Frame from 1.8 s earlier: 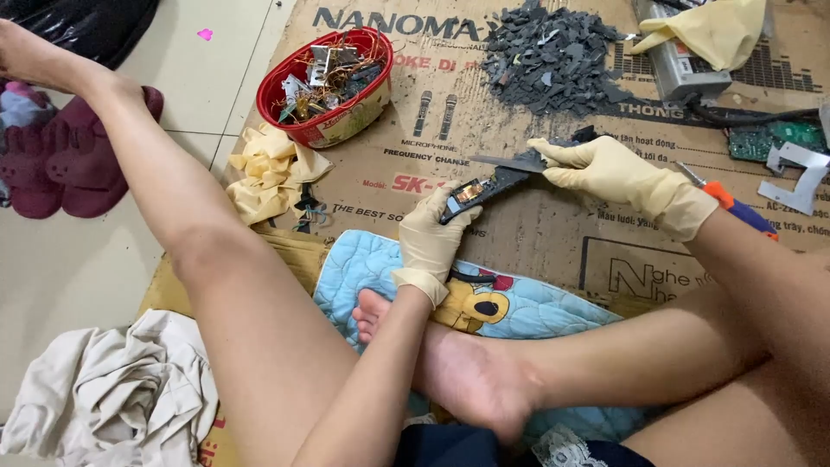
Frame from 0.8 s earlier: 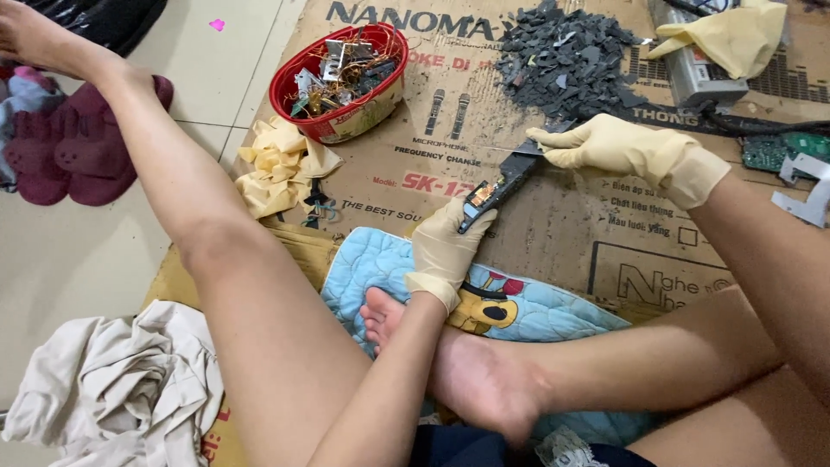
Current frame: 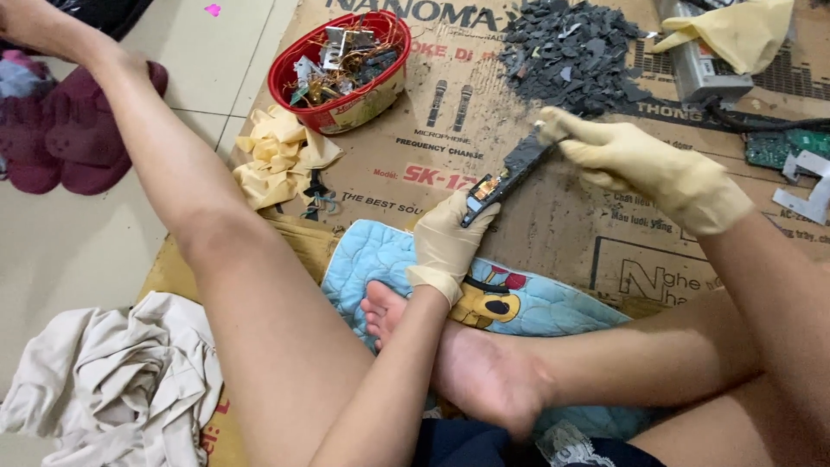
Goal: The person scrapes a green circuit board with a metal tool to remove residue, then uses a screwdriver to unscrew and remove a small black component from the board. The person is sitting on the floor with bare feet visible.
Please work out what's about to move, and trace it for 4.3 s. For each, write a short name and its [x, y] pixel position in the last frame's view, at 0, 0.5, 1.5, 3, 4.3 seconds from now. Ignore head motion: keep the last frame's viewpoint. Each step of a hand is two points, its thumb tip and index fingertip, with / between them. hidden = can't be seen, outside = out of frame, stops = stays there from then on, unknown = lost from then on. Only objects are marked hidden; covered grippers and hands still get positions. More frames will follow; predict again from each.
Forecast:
green circuit board: [511, 170] [522, 163] [522, 161] [531, 170] [519, 160]
yellow-handled knife: [568, 140] [618, 182] [619, 209] [567, 230] [547, 206]
right hand: [561, 147]/[536, 134] [631, 192]/[590, 133] [632, 218]/[589, 160] [564, 232]/[576, 227] [546, 210]/[554, 200]

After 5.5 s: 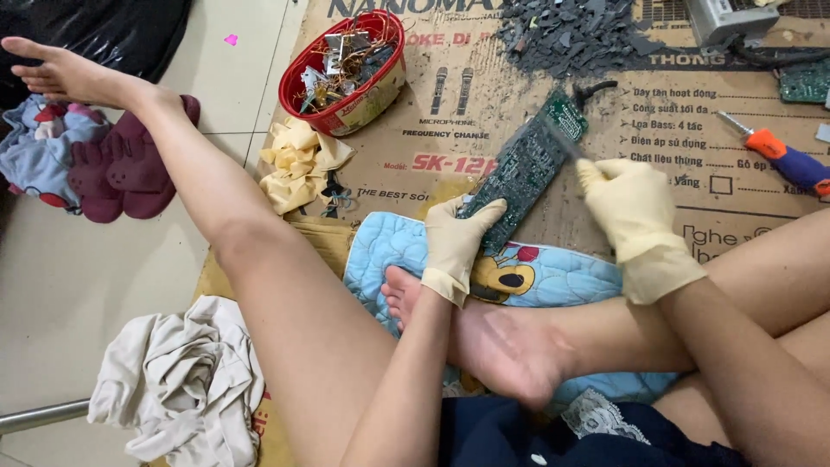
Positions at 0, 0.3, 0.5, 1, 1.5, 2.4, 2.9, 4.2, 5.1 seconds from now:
yellow-handled knife: [584, 163] [552, 175] [561, 167] [555, 179] [555, 177] [557, 179] [560, 167] [560, 158] [561, 171]
right hand: [568, 168]/[581, 170] [547, 181]/[561, 176] [555, 177]/[566, 172] [550, 183]/[565, 179] [547, 179]/[559, 174] [547, 181]/[558, 178] [555, 171]/[561, 178] [550, 165]/[554, 170] [554, 171]/[552, 179]

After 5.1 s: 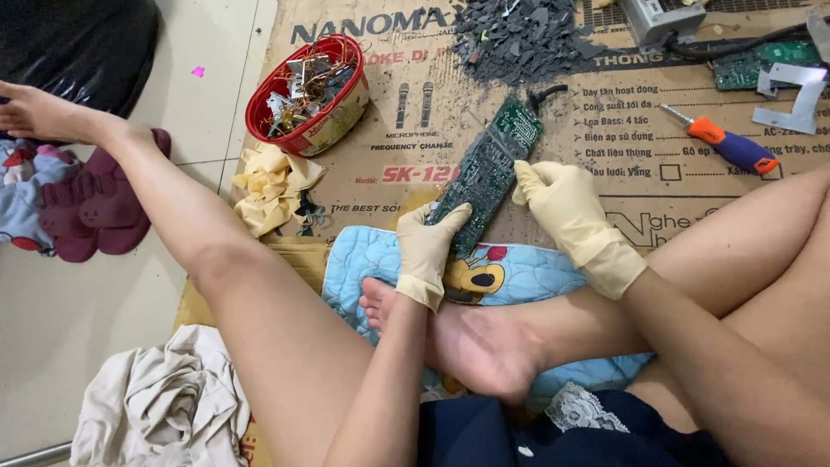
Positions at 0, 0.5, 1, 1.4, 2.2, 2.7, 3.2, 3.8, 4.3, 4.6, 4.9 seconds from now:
yellow-handled knife: [523, 169] [521, 164] [533, 157] [546, 150] [534, 164] [536, 159] [545, 153] [512, 178] [516, 187] [541, 180] [516, 184]
right hand: [516, 169]/[516, 177] [512, 163]/[518, 189] [528, 155]/[530, 186] [545, 147]/[550, 174] [525, 162]/[532, 186] [535, 158]/[538, 182] [537, 154]/[544, 171] [514, 183]/[528, 199] [508, 162]/[525, 212] [535, 158]/[559, 197] [513, 181]/[521, 212]

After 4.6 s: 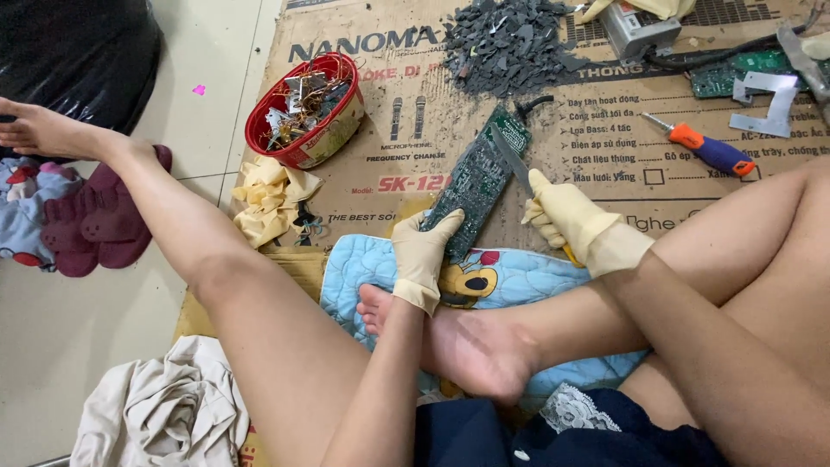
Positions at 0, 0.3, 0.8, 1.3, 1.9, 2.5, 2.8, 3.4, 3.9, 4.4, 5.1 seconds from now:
yellow-handled knife: [532, 188] [508, 193] [587, 135] [547, 185] [554, 158] [535, 192] [529, 195] [532, 190] [531, 199] [542, 184] [532, 205]
right hand: [525, 167]/[548, 204] [504, 189]/[514, 219] [582, 135]/[572, 181] [533, 172]/[563, 201] [557, 175]/[569, 172] [538, 191]/[558, 197] [537, 199]/[552, 201] [548, 184]/[557, 193] [537, 196]/[550, 211] [559, 184]/[566, 196] [549, 203]/[556, 212]

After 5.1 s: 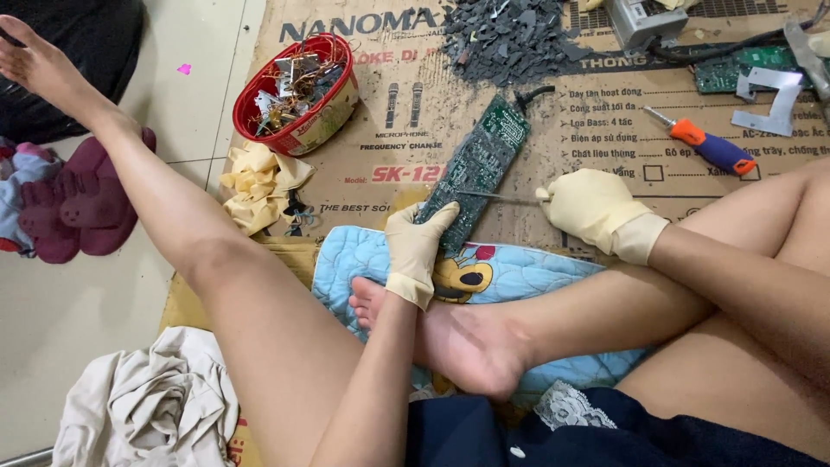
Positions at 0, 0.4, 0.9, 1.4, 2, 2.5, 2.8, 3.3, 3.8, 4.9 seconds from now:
yellow-handled knife: [532, 201] [539, 191] [544, 185] [569, 152] [556, 173] [571, 181] [573, 174] [566, 189] [550, 198] [544, 210]
right hand: [550, 199]/[556, 208] [553, 186]/[559, 195] [546, 185]/[551, 204] [571, 153]/[589, 174] [562, 179]/[572, 193] [569, 187]/[583, 199] [574, 176]/[591, 193] [568, 195]/[583, 206] [554, 202]/[568, 215] [547, 212]/[562, 223]

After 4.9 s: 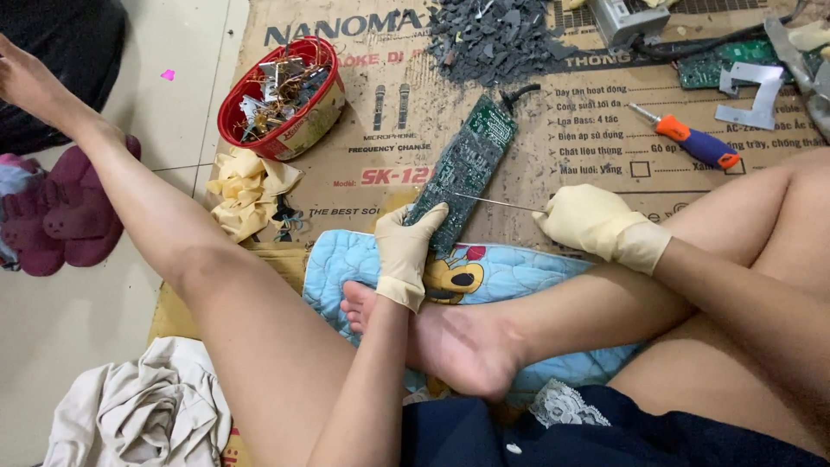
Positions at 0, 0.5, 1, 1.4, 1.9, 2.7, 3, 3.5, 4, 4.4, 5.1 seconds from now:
green circuit board: [464, 173] [465, 171] [463, 169] [454, 171] [455, 174] [456, 173] [456, 173] [456, 171] [456, 173] [455, 171] [487, 176]
yellow-handled knife: [534, 210] [553, 173] [527, 197] [536, 162] [513, 168] [515, 168] [503, 185] [502, 200] [512, 180] [564, 134] [581, 154]
left hand: [454, 204]/[440, 211] [456, 203]/[442, 210] [458, 204]/[444, 212] [433, 195]/[420, 210] [437, 199]/[423, 211] [437, 197]/[422, 209] [437, 197]/[423, 208] [441, 194]/[426, 206] [441, 195]/[427, 207] [439, 197]/[423, 206] [433, 227]/[428, 182]
right hand: [537, 211]/[552, 223] [550, 179]/[567, 196] [544, 199]/[550, 206] [525, 154]/[542, 186] [509, 163]/[532, 186] [511, 164]/[539, 187] [498, 181]/[525, 200] [501, 202]/[524, 211] [505, 176]/[526, 208] [559, 129]/[572, 172] [679, 140]/[703, 148]

